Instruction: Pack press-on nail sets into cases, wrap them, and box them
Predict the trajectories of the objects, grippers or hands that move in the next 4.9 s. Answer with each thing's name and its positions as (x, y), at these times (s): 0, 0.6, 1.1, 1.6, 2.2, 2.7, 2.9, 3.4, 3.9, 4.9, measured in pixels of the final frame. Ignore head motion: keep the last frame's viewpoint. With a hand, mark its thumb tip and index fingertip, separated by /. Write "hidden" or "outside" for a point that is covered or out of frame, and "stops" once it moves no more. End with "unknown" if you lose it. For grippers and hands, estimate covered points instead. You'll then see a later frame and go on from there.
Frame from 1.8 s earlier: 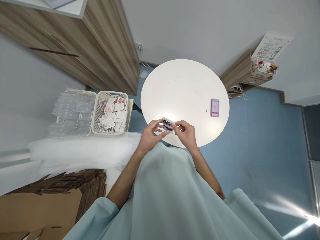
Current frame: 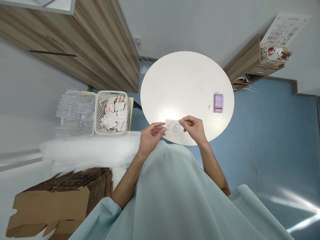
card of dark press-on nails: (173, 127) (172, 124) (169, 124) (169, 122) (160, 123) stops
left hand: (167, 128)/(165, 125) (178, 133)/(170, 122) (164, 123)/(175, 124) (165, 122)/(172, 123) (145, 128)/(144, 125) (111, 129)/(112, 125) (87, 130)/(85, 126) (70, 128)/(47, 127) unknown
right hand: (179, 120)/(181, 124) (178, 121)/(180, 127) (175, 134)/(179, 112) (168, 129)/(169, 110) (160, 128)/(158, 114) (145, 124)/(146, 109) (129, 124)/(131, 108) (113, 128)/(115, 112) (114, 127)/(116, 112) (173, 137)/(174, 117)

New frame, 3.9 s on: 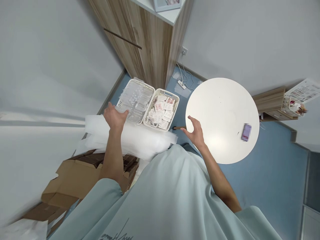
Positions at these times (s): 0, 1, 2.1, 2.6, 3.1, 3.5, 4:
clear hinged plastic case: hidden (235, 146) (236, 149) (224, 142) (214, 142) (196, 142) (197, 144)
right hand: (182, 128)/(187, 115) (230, 153)/(236, 137) (237, 158)/(234, 141) (233, 139)/(231, 143) (223, 135)/(218, 138) (199, 135)/(200, 130) (200, 136)/(200, 132)

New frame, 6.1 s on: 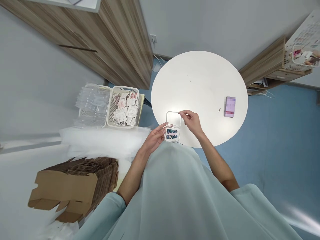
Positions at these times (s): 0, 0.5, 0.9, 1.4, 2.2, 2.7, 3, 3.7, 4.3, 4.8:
card of dark press-on nails: (172, 134) (176, 129) (178, 128) (173, 126) (167, 122) stops
clear hinged plastic case: (173, 131) (176, 129) (178, 128) (173, 126) (167, 122) stops
white foam wrapping sheet: hidden hidden hidden hidden hidden hidden hidden (92, 143) (85, 149) (150, 124)
left hand: (167, 129)/(169, 123) (169, 124)/(173, 121) (173, 127)/(175, 120) (169, 131)/(167, 125) (164, 123)/(162, 123) (154, 131)/(156, 126) (131, 142)/(132, 139) (112, 143)/(114, 140) (111, 151)/(114, 147) (152, 141)/(153, 141)
right hand: (180, 112)/(179, 115) (182, 135)/(185, 132) (182, 135)/(184, 138) (176, 132)/(179, 136) (168, 125)/(170, 130) (165, 127)/(168, 132) (146, 132)/(151, 135) (121, 143)/(126, 144) (110, 140)/(118, 134) (153, 125)/(156, 126)

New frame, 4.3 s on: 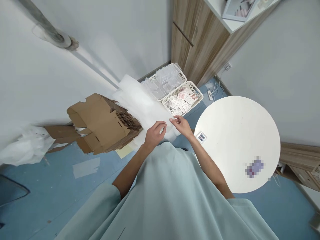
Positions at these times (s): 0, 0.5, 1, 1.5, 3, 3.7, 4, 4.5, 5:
card of dark press-on nails: (201, 137) (201, 137) (201, 137) (201, 137) hidden (214, 153) hidden hidden hidden
clear hinged plastic case: (201, 137) (201, 137) (201, 137) (201, 137) (205, 136) (212, 152) (212, 152) (213, 154) hidden
white foam wrapping sheet: (147, 109) (208, 134) (241, 149) (237, 161) (227, 153) (226, 151) (227, 152) (229, 154) (226, 150)
left hand: (164, 127)/(167, 126) (201, 148)/(202, 148) (225, 157)/(224, 152) (228, 160)/(226, 160) (211, 141)/(211, 138) (211, 156)/(218, 152) (210, 156)/(218, 154) (211, 157)/(219, 155) (219, 152)/(217, 150)
right hand: (170, 119)/(172, 118) (214, 138)/(209, 138) (240, 161)/(235, 160) (247, 168)/(238, 167) (232, 164)/(231, 162) (232, 162)/(233, 161) (228, 166)/(230, 165) (224, 171)/(222, 172) (216, 158)/(214, 160)

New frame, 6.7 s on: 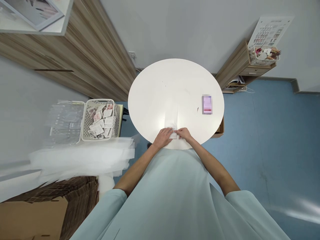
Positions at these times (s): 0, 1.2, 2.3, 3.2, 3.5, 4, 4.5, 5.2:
white foam wrapping sheet: (171, 123) (171, 119) (172, 128) (171, 124) (172, 123) (173, 132) (171, 125) (168, 125)
left hand: (171, 139)/(175, 131) (168, 126)/(164, 119) (173, 141)/(172, 132) (168, 126)/(166, 122) (170, 127)/(173, 121) (173, 140)/(173, 130) (169, 128)/(167, 130) (166, 128)/(162, 126)
right hand: (175, 130)/(177, 134) (176, 125)/(176, 124) (174, 140)/(173, 133) (177, 125)/(176, 123) (173, 130)/(170, 122) (175, 139)/(174, 132) (175, 124)/(175, 125) (173, 128)/(172, 123)

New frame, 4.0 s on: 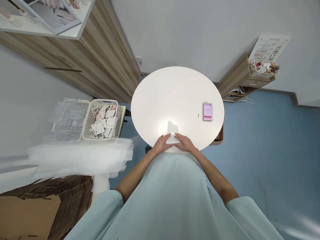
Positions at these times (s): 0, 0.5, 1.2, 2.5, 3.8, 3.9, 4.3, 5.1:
white foam wrapping sheet: (173, 136) (171, 130) (169, 129) (150, 133) (150, 133) (150, 133) (150, 133) hidden
flat brown cardboard box blank: (26, 219) (26, 219) (26, 219) (26, 219) (17, 228) (17, 227) (9, 234) (95, 149)
left hand: (173, 145)/(173, 135) (169, 132)/(167, 135) (166, 132)/(163, 130) (137, 147)/(136, 140) (45, 221)/(57, 214) (49, 220)/(58, 214) (33, 235)/(47, 222) (96, 177)/(107, 169)
right hand: (174, 144)/(173, 136) (175, 129)/(176, 130) (173, 132)/(173, 128) (148, 148)/(148, 143) (58, 225)/(58, 221) (61, 222)/(63, 217) (69, 216)/(72, 214) (126, 152)/(135, 151)

